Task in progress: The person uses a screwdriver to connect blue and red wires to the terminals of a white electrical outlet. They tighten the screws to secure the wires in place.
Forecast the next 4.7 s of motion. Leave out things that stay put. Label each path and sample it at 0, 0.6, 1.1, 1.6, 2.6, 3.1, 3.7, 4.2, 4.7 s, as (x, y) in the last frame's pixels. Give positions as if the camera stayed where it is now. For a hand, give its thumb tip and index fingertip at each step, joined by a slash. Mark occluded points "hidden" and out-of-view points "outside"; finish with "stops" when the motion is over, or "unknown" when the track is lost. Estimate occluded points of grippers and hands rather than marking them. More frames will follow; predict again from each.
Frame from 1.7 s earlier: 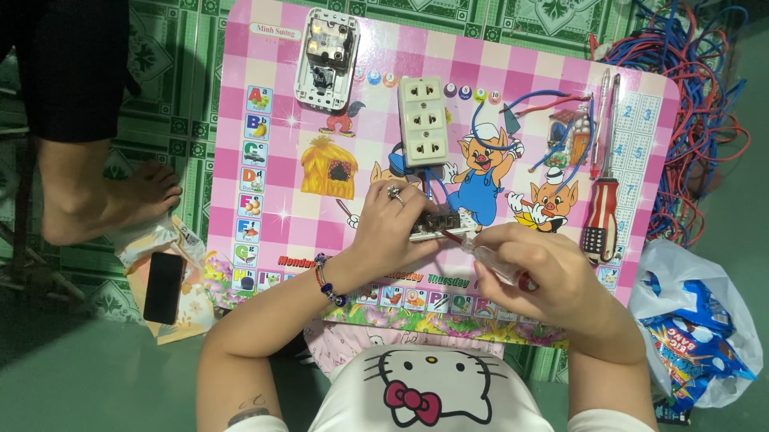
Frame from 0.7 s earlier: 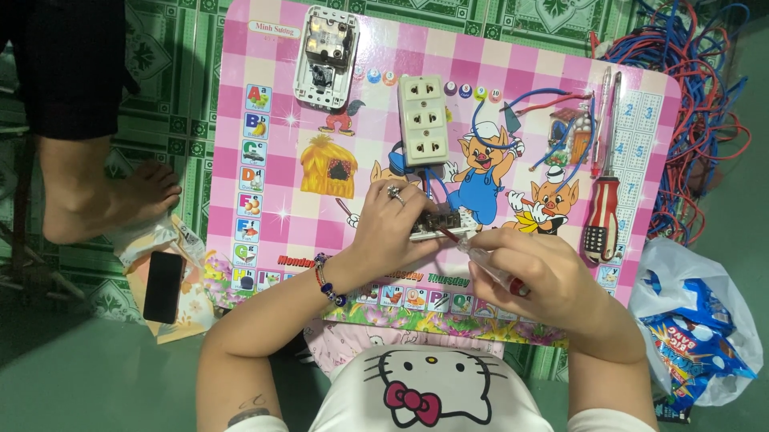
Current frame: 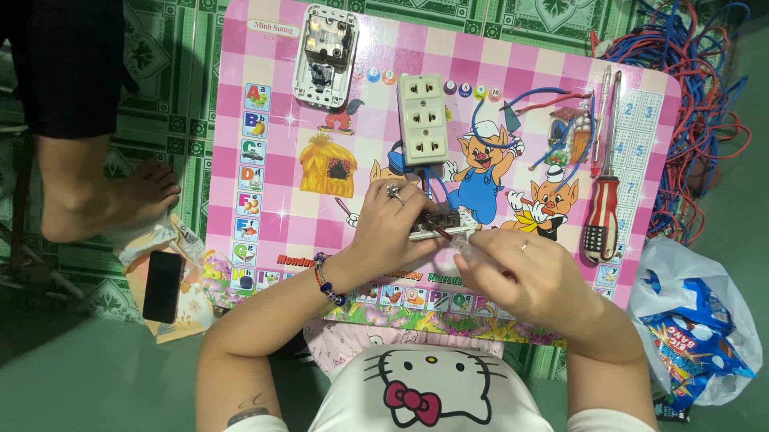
clear tester screwdriver with red cap: (469, 252) (476, 248) (470, 249) (468, 258) (451, 266) (455, 267) (455, 266) (463, 259) (455, 260)
right hand: (459, 261)/(468, 266) (480, 260)/(481, 268) (473, 257)/(479, 270) (460, 270)/(450, 271) (449, 287)/(440, 249) (465, 295)/(453, 253) (458, 289)/(449, 250) (469, 278)/(464, 249) (447, 278)/(453, 284)

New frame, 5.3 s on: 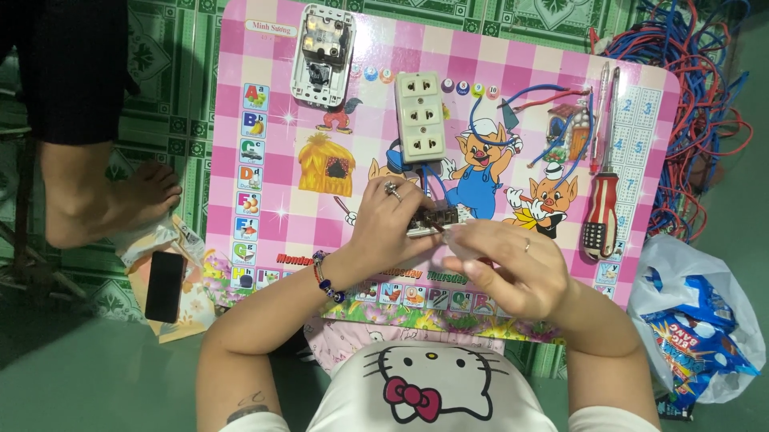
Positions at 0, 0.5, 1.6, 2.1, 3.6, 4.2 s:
clear tester screwdriver with red cap: (458, 248) (453, 250) (459, 253) (457, 250) (447, 263) (453, 251)
right hand: (447, 262)/(459, 269) (451, 261)/(447, 274) (462, 275)/(465, 264) (456, 266)/(470, 270) (463, 290)/(447, 259) (466, 264)/(462, 264)

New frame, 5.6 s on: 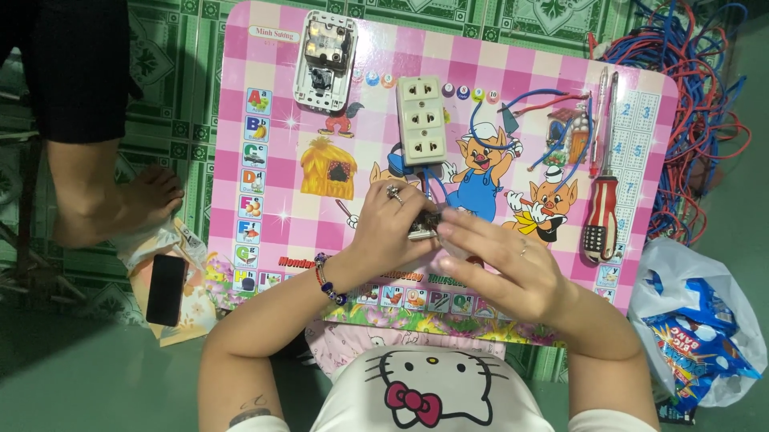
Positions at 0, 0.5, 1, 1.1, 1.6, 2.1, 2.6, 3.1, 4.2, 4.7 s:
clear tester screwdriver with red cap: (454, 251) (446, 261) (455, 258) (456, 259) (474, 224) (487, 236) (500, 248) (512, 258) (514, 261) (600, 170)
open white outlet with dark terminal block: (433, 223) (440, 223) (439, 222) (439, 222) (442, 220) (433, 224) (437, 234) (440, 237) stops
cream three-socket outlet block: (422, 120) (422, 120) (422, 120) (422, 120) (422, 120) (421, 128) (424, 140) stops
left hand: (446, 234)/(434, 209) (441, 233)/(434, 209) (443, 232)/(434, 209) (444, 233)/(434, 209) (450, 231)/(440, 201) (430, 206)/(435, 194) (444, 223)/(439, 202) (442, 251)/(443, 207) (428, 247)/(448, 208) (431, 257)/(448, 207)
right hand: (453, 260)/(432, 260) (443, 271)/(421, 278) (455, 277)/(432, 276) (457, 278)/(431, 275) (462, 231)/(462, 200) (451, 234)/(454, 234) (445, 249)/(448, 249) (455, 211)/(446, 216) (449, 224)/(443, 220) (584, 139)/(586, 129)

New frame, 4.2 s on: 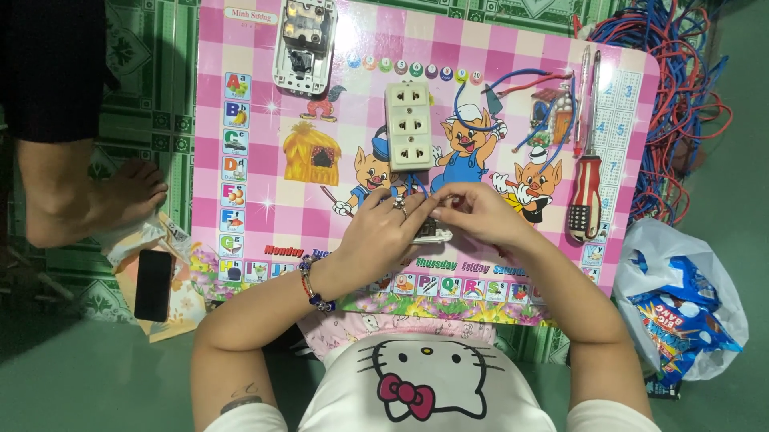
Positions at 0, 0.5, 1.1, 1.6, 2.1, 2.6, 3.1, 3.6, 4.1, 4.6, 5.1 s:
clear tester screwdriver with red cap: (502, 250) (589, 156) (577, 180) (542, 207) (481, 227) (478, 230) (486, 237) (504, 231) (526, 224) (533, 215) (492, 258)
right hand: (437, 213)/(431, 209) (572, 124)/(575, 114) (548, 130)/(549, 112) (493, 164)/(494, 156) (445, 233)/(439, 230) (441, 235)/(435, 231) (439, 231)/(432, 227) (438, 234)/(432, 227) (529, 226)/(522, 209) (505, 222)/(502, 207) (474, 264)/(477, 259)

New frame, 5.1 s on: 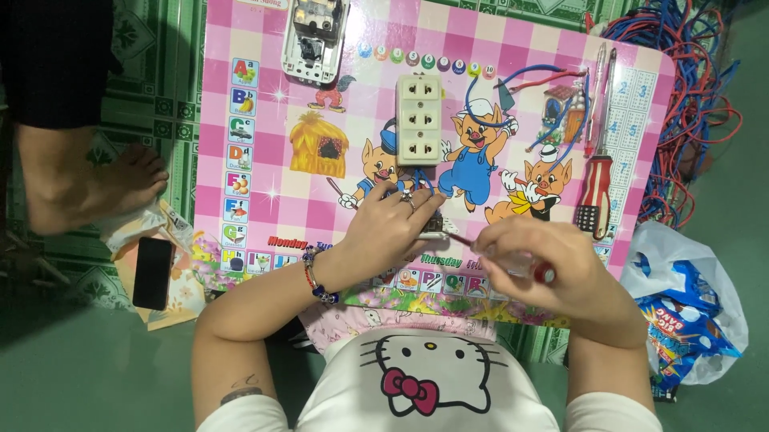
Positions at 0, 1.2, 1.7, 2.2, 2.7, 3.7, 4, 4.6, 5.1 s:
clear tester screwdriver with red cap: (502, 257) (501, 246) (486, 258) (488, 251) (478, 258) (485, 260) (489, 258) (482, 258) (481, 258)
right hand: (483, 262)/(487, 257) (477, 244)/(504, 229) (481, 260)/(497, 275) (482, 258)/(506, 266) (467, 262)/(483, 284) (464, 257)/(477, 255) (473, 258)/(489, 245) (467, 266)/(483, 274) (471, 268)/(491, 265)

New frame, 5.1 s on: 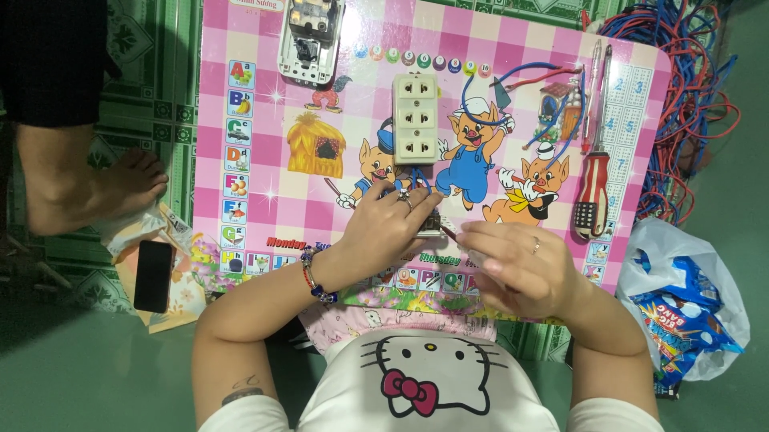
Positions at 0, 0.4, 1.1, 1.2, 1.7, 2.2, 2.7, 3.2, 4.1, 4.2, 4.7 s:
clear tester screwdriver with red cap: (477, 257) (483, 261) (488, 257) (487, 258) (484, 268) (502, 260) (495, 257) (490, 260) (477, 264) (479, 259) (498, 259)
right hand: (468, 267)/(487, 263) (464, 267)/(490, 261) (466, 275)/(463, 245) (472, 278)/(466, 255) (465, 267)/(478, 253) (488, 273)/(479, 258) (480, 263)/(479, 247) (477, 263)/(476, 252) (455, 256)/(477, 257) (459, 252)/(483, 254) (482, 264)/(479, 259)

